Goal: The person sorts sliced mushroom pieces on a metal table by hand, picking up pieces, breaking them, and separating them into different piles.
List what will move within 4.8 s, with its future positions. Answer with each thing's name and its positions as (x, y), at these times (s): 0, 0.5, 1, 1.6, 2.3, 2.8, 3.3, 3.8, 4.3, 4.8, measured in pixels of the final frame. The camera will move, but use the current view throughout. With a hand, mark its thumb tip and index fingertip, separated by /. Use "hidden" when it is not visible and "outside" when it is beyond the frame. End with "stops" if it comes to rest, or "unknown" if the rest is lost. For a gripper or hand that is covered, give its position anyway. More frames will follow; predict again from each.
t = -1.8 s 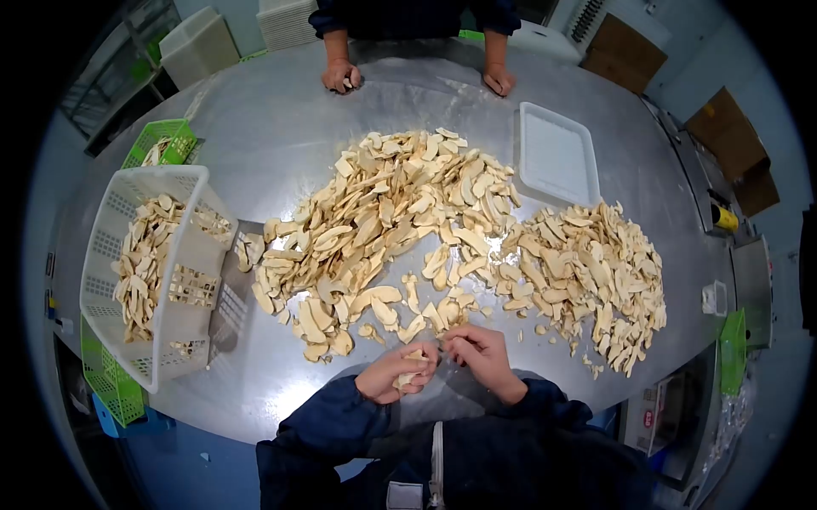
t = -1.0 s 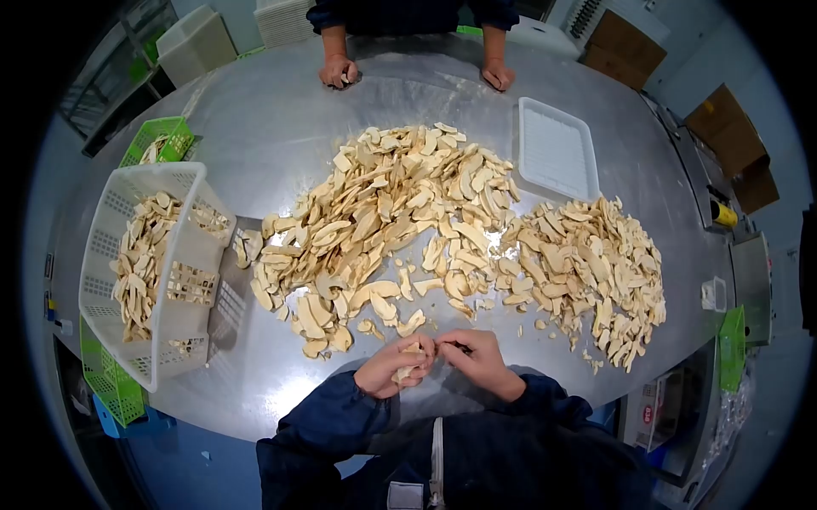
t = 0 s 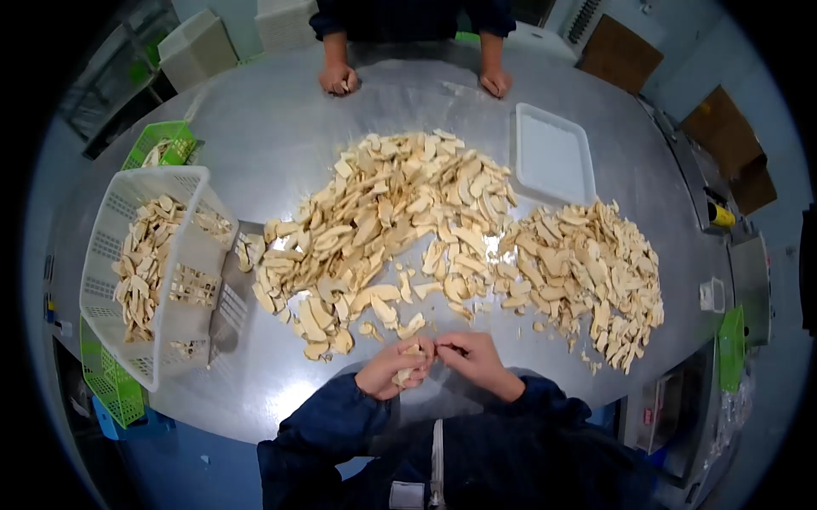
left hand: (425, 360)/(427, 358) (422, 360)/(425, 360) (420, 359)/(444, 340) (414, 350)/(432, 335) (417, 354)/(430, 346) stops

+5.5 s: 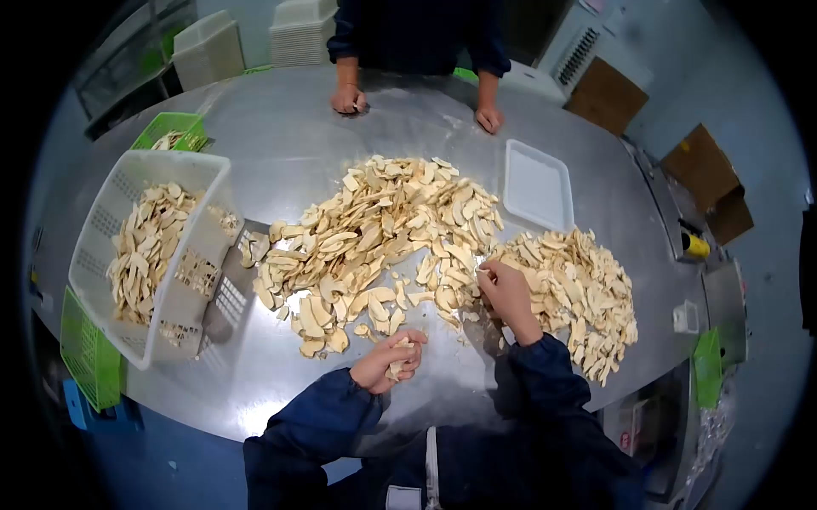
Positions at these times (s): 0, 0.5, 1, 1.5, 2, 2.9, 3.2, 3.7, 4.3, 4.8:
bunch of mushroom slices: (397, 363) (392, 355) (384, 335) (391, 338) (389, 336) (404, 352) (405, 354) (410, 354) (409, 354) (413, 363)
flared mushroom slice: hidden (446, 293) (402, 332) (407, 339) (405, 337) (413, 362) (414, 363) (421, 362) (421, 357) (427, 366)
left hand: (413, 350)/(423, 342) (408, 339)/(416, 329) (404, 336)/(404, 323) (410, 338)/(411, 329) (409, 341)/(412, 328) (424, 359)/(423, 351) (423, 365)/(424, 354) (426, 366)/(425, 361) (424, 367)/(424, 357) (425, 377)/(431, 363)
right hand: (479, 277)/(481, 272) (458, 299)/(446, 313) (423, 344)/(420, 350) (423, 356)/(426, 360) (443, 334)/(445, 344) (428, 347)/(429, 355) (484, 312)/(477, 330) (430, 355)/(434, 357) (480, 306)/(460, 301) (437, 344)/(433, 351)

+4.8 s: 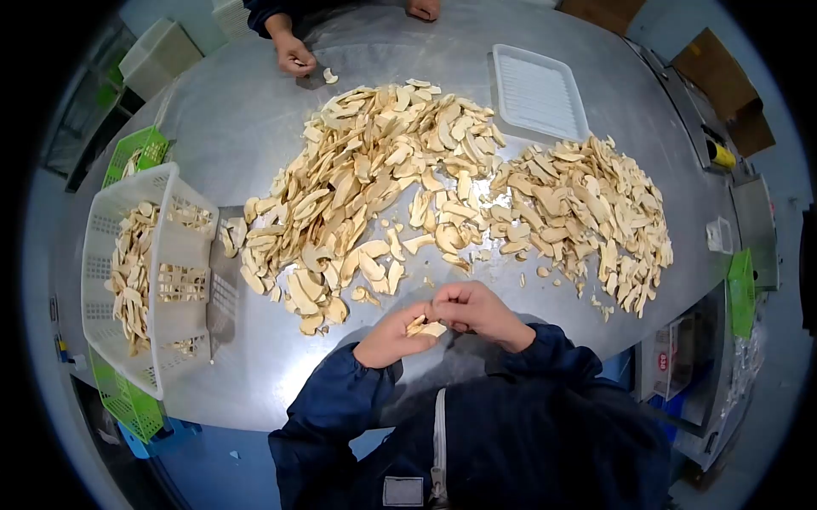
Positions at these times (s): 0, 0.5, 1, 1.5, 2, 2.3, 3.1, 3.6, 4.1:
bunch of mushroom slices: (417, 326) (412, 323) (398, 322) (388, 322) (387, 320) (388, 318) (391, 321) (403, 326) (399, 325)
narrow mushroom slice: hidden hidden hidden (445, 235) (398, 302) (399, 302) hidden hidden hidden
curved mushroom slice: hidden hidden hidden hidden hidden hidden (462, 175) (399, 302) (404, 304)
left hand: (433, 341)/(439, 323) (428, 332)/(428, 317) (404, 306)/(417, 283) (398, 301)/(406, 284) (396, 298)/(397, 278) (398, 296)/(398, 279) (398, 301)/(404, 279) (384, 283)/(425, 282) (401, 314)/(415, 272)
right hand: (439, 303)/(437, 311) (435, 312)/(433, 318) (466, 184)/(480, 187) (451, 236)/(438, 236) (426, 296)/(426, 318) (424, 308)/(424, 318) (467, 195)/(467, 189) (426, 301)/(400, 293) (449, 173)/(450, 159)

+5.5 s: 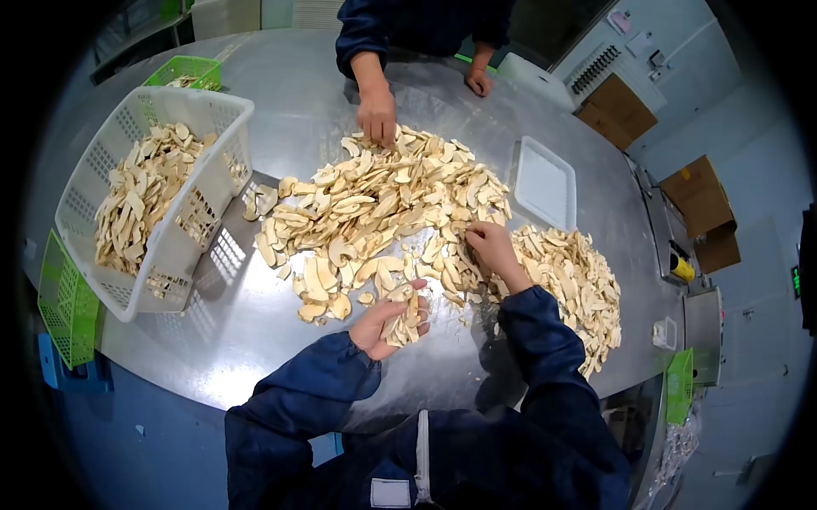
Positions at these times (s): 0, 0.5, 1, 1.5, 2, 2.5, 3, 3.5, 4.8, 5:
small mushroom piece: hidden (426, 308) (429, 319) (429, 323) (431, 326) (423, 311) (422, 316) (432, 327) hidden hidden
long thin mushroom slice: hidden hidden hidden hidden hidden hidden hidden hidden (478, 259) (449, 293)
left hand: (406, 306)/(423, 284) (417, 308)/(420, 291) (421, 320)/(424, 300) (426, 326)/(429, 308) (426, 328)/(431, 308) (418, 311)/(420, 290) (420, 318)/(428, 302) (427, 332)/(434, 311) (418, 313)/(424, 294) (415, 310)/(421, 290)
right hand: (468, 234)/(468, 235) (437, 312)/(436, 317) (443, 311)/(438, 321) (442, 321)/(441, 323) (443, 321)/(442, 326) (436, 319)/(434, 313) (440, 312)/(433, 296) (444, 317)/(443, 323) (486, 268)/(485, 264) (462, 295)/(454, 289)

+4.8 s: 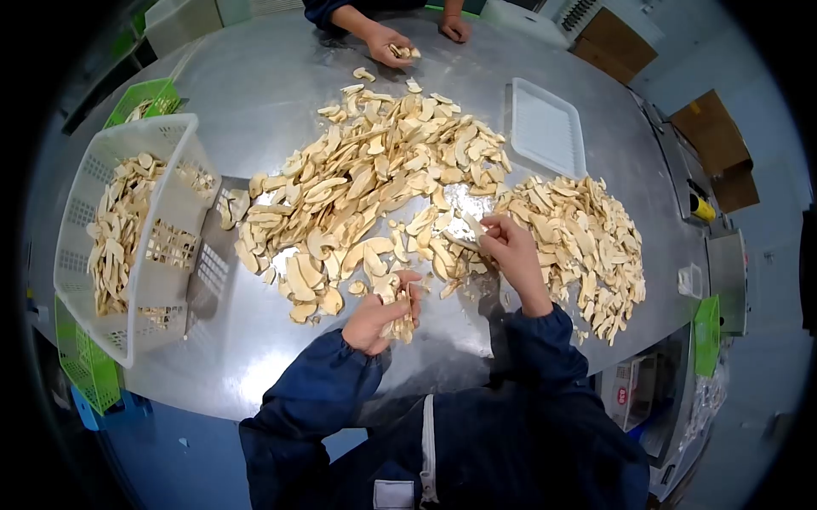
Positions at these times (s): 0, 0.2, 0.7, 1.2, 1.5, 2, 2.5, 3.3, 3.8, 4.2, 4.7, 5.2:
long thin mushroom slice: (474, 227) (442, 275) (415, 302) (424, 319) (424, 319) (409, 301) hidden hidden hidden hidden hidden hidden
slender mushroom strip: hidden hidden hidden hidden hidden hidden hidden hidden hidden (447, 261) (450, 273) (440, 293)
left hand: (408, 303)/(416, 277) (404, 299)/(412, 273) (406, 300)/(407, 282) (416, 317)/(421, 299) (417, 316)/(422, 298) (395, 295)/(408, 273) (397, 298)/(412, 276) (401, 296)/(405, 279) (401, 296)/(409, 283) (416, 312)/(433, 281) (414, 311)/(426, 277) (419, 317)/(434, 282)
right hand: (484, 237)/(483, 232) (456, 275)/(448, 268) (424, 299)/(420, 304) (433, 313)/(433, 318) (432, 313)/(432, 319) (459, 268)/(464, 255) (464, 262)/(464, 262) (463, 264)/(460, 265) (482, 248)/(474, 239) (473, 256)/(463, 241) (467, 256)/(454, 250) (442, 284)/(440, 287)

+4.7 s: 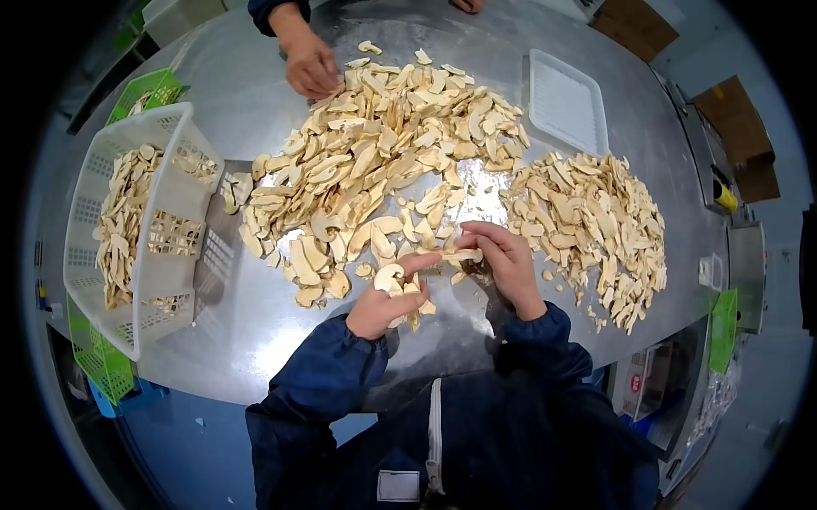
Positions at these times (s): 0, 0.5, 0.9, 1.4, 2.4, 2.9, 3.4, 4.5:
bunch of mushroom slices: (401, 293) (403, 295) (392, 288) (402, 293) (414, 320) (411, 306) (407, 300) (397, 287)
slender mushroom strip: (461, 256) (450, 277) hidden hidden hidden hidden hidden hidden
broad mushroom slice: hidden hidden hidden hidden (458, 250) (484, 230) (457, 272) (437, 279)
left hand: (421, 298)/(435, 260) (427, 303)/(444, 266) (412, 290)/(425, 252) (423, 300)/(437, 259) (422, 315)/(451, 284) (415, 296)/(435, 266) (411, 281)/(420, 258) (424, 293)/(420, 262)
right hand: (480, 237)/(466, 231) (452, 267)/(451, 271) (471, 253)/(464, 256) (456, 280)/(460, 280) (478, 252)/(481, 238) (502, 230)/(497, 227) (470, 262)/(471, 277) (447, 283)/(439, 278)

